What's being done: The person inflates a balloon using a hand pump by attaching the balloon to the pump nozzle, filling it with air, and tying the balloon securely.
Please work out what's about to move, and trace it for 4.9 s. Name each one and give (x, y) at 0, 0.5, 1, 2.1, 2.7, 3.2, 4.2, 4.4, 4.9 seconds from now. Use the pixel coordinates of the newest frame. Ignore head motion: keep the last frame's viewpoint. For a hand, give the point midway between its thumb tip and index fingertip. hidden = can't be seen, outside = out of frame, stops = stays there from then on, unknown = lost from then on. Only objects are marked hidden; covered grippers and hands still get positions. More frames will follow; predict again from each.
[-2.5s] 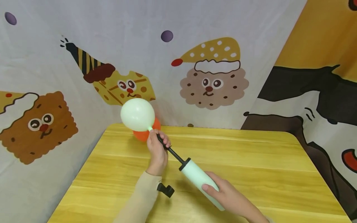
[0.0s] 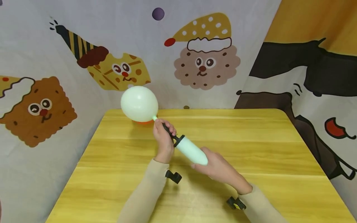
pale green balloon: (139, 104) (130, 103) (142, 107) (143, 107) (125, 101) (129, 102) (125, 102) (133, 101) (145, 104)
mint and black hand pump: (190, 149) (200, 163) (188, 153) (191, 155) (191, 157) (192, 157) (192, 157) (196, 158) (190, 149)
left hand: (162, 121) (151, 120) (163, 125) (164, 126) (148, 119) (154, 121) (148, 118) (153, 119) (166, 122)
right hand: (196, 163) (207, 175) (192, 164) (196, 167) (197, 168) (198, 166) (199, 168) (202, 169) (194, 158)

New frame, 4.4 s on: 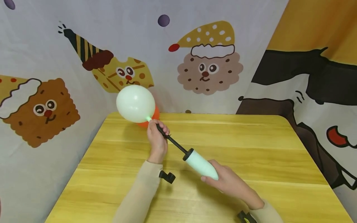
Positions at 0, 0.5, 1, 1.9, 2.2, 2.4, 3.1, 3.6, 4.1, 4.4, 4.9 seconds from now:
pale green balloon: (136, 104) (148, 107) (126, 109) (133, 105) (129, 108) (133, 108) (128, 105) (139, 105) (142, 106) (124, 109) (132, 109)
mint and black hand pump: (197, 162) (192, 153) (196, 163) (191, 157) (195, 164) (192, 162) (194, 160) (192, 160) (187, 154) (194, 162) (195, 163)
left hand: (156, 122) (168, 125) (150, 122) (156, 123) (151, 124) (155, 126) (152, 123) (160, 126) (162, 126) (149, 123) (156, 126)
right hand: (204, 173) (196, 162) (203, 173) (197, 167) (202, 172) (198, 171) (200, 170) (197, 169) (192, 163) (201, 170) (202, 171)

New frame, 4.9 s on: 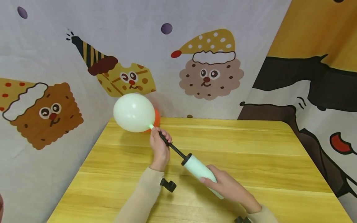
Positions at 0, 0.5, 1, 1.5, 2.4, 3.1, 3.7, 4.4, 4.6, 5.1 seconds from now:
pale green balloon: (134, 113) (144, 113) (145, 113) (127, 113) (139, 111) (143, 112) (145, 110) (141, 111) (133, 112) (139, 107)
mint and black hand pump: (196, 167) (190, 160) (188, 159) (192, 166) (188, 163) (186, 159) (187, 159) (187, 160) (190, 164) (204, 163)
left hand: (158, 129) (167, 131) (165, 132) (149, 128) (160, 131) (164, 132) (164, 130) (159, 129) (154, 126) (157, 125)
right hand: (203, 175) (194, 167) (192, 166) (200, 174) (194, 170) (190, 165) (191, 165) (193, 167) (196, 171) (212, 171)

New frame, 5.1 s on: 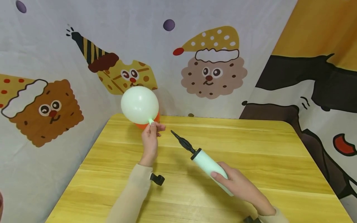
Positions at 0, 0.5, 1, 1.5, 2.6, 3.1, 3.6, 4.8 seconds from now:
pale green balloon: (140, 105) (151, 108) (166, 114) (179, 117) (185, 120) (187, 123) (205, 128) (209, 125)
mint and black hand pump: (206, 163) (231, 156) (254, 150) (259, 150) (261, 151) (263, 152) stops
left hand: (158, 124) (161, 130) (172, 136) (179, 143) (183, 145) (188, 147) (198, 153) (202, 162)
right hand: (213, 171) (238, 163) (261, 157) (268, 156) (262, 148) (227, 148) (204, 148) (200, 146)

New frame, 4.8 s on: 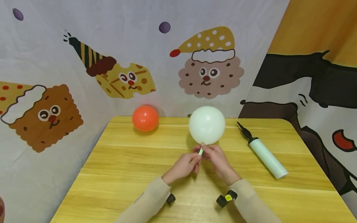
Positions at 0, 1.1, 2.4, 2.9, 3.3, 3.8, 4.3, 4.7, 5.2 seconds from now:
pale green balloon: (207, 125) (218, 120) (173, 141) (172, 142) (173, 142) (175, 142) (170, 148) (166, 149) (160, 150)
left hand: (202, 162) (199, 169) (191, 153) (193, 155) (195, 153) (195, 157) (192, 164) (194, 160) (189, 157)
right hand: (199, 146) (211, 135) (190, 161) (190, 159) (198, 159) (200, 161) (202, 164) (199, 162) (204, 161)

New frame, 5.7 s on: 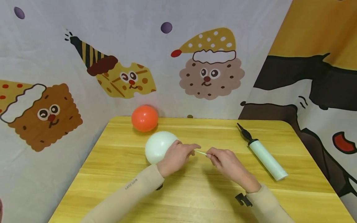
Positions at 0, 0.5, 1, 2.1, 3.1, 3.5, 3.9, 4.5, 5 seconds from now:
pale green balloon: (162, 149) (163, 145) (162, 144) (173, 156) (182, 163) (179, 156) (171, 148) stops
left hand: (196, 152) (188, 148) (187, 143) (199, 153) (183, 131) (194, 132) (195, 135) (195, 141) (194, 144)
right hand: (209, 158) (219, 154) (225, 147) (212, 123) (196, 145) (196, 144) (194, 144) (196, 147) (197, 149)

